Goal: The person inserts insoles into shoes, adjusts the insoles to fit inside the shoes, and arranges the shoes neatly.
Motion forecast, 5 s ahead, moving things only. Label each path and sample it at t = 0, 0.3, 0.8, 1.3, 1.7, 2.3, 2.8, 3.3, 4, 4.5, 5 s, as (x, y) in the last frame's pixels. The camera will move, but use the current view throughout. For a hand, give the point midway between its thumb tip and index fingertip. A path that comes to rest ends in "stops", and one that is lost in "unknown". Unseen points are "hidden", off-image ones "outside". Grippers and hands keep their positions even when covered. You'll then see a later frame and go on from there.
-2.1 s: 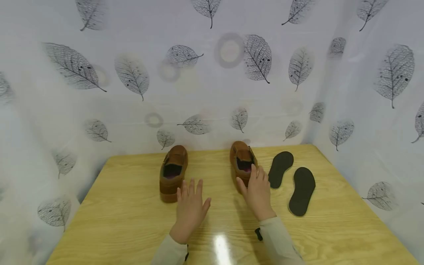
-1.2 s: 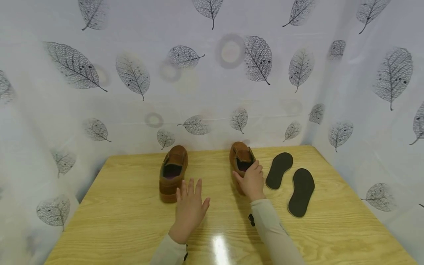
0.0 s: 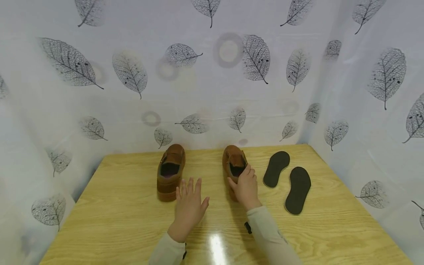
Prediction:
brown leather shoe: (235, 169) (234, 172) (232, 175) (228, 181) (228, 183) stops
black insole: (298, 191) (298, 191) (298, 191) (298, 191) (298, 191) (298, 191) (298, 191) (299, 188) (299, 189) (297, 188) (291, 182)
right hand: (238, 171) (238, 174) (234, 178) (231, 185) (228, 186) (242, 179) (274, 178) (289, 191) (291, 197) (292, 193) (288, 188)

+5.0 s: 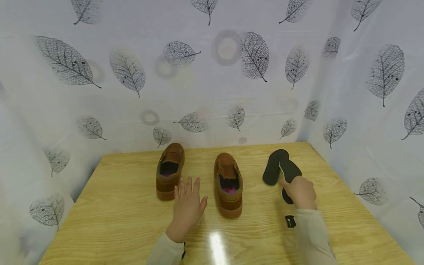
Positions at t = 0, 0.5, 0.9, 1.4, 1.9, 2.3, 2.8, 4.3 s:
black insole: (291, 180) (271, 173) (252, 170) (228, 179) (221, 195) (223, 194) (223, 191) (262, 207)
right hand: (287, 186) (273, 180) (256, 178) (238, 188) (229, 198) (233, 194) (219, 192) (259, 198)

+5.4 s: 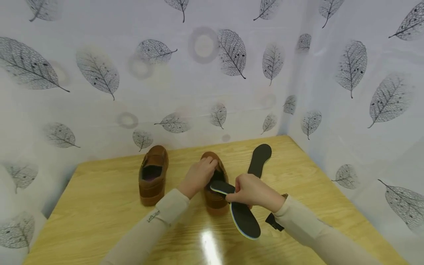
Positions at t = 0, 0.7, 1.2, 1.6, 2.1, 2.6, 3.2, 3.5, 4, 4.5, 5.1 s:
black insole: (237, 205) (222, 194) (218, 191) (215, 187) (216, 186) (217, 186) (215, 180) stops
right hand: (235, 198) (221, 189) (216, 182) (213, 179) (213, 196) (215, 204) (213, 189) (210, 186) (211, 188) (209, 182) (212, 187)

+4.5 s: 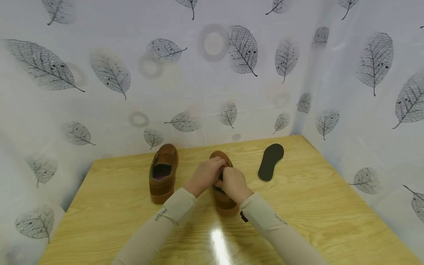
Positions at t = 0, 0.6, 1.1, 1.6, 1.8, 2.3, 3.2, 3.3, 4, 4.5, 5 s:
brown leather shoe: (163, 173) (163, 173) (163, 173) (163, 173) (163, 173) (163, 173) (163, 173) (163, 173) (164, 170) (166, 171) (171, 176)
left hand: (224, 168) (224, 169) (223, 169) (224, 170) (223, 171) (222, 174) (185, 166) (177, 163) (161, 169) (164, 173) (170, 178)
right hand: (218, 182) (221, 188) (222, 188) (222, 187) (222, 188) (222, 184) (209, 192) (208, 193) (209, 194) (209, 195) (209, 198)

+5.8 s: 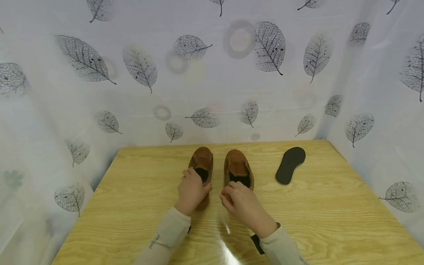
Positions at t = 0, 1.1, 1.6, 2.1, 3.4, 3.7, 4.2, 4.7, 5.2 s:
black insole: (289, 165) (289, 165) (289, 165) (289, 165) (288, 163) (288, 163) (289, 163) (279, 156) (238, 160)
left hand: (200, 178) (205, 179) (204, 179) (201, 177) (194, 178) (194, 178) (192, 178) (194, 176) (195, 169)
right hand: (221, 198) (237, 191) (262, 180) (274, 175) (282, 177) (282, 178) (286, 174) (282, 171) (260, 175)

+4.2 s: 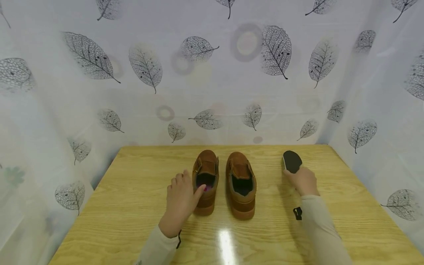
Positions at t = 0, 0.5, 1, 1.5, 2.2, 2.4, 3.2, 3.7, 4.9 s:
black insole: (293, 167) (284, 160) (244, 163) (227, 182) (225, 182) (227, 186) (235, 192) (222, 212) (205, 192)
left hand: (195, 179) (197, 178) (199, 170) (214, 173) (213, 182) (216, 184) (197, 170) (202, 170) (202, 169)
right hand: (289, 178) (286, 175) (264, 178) (254, 188) (227, 182) (223, 183) (234, 188) (220, 200) (205, 183)

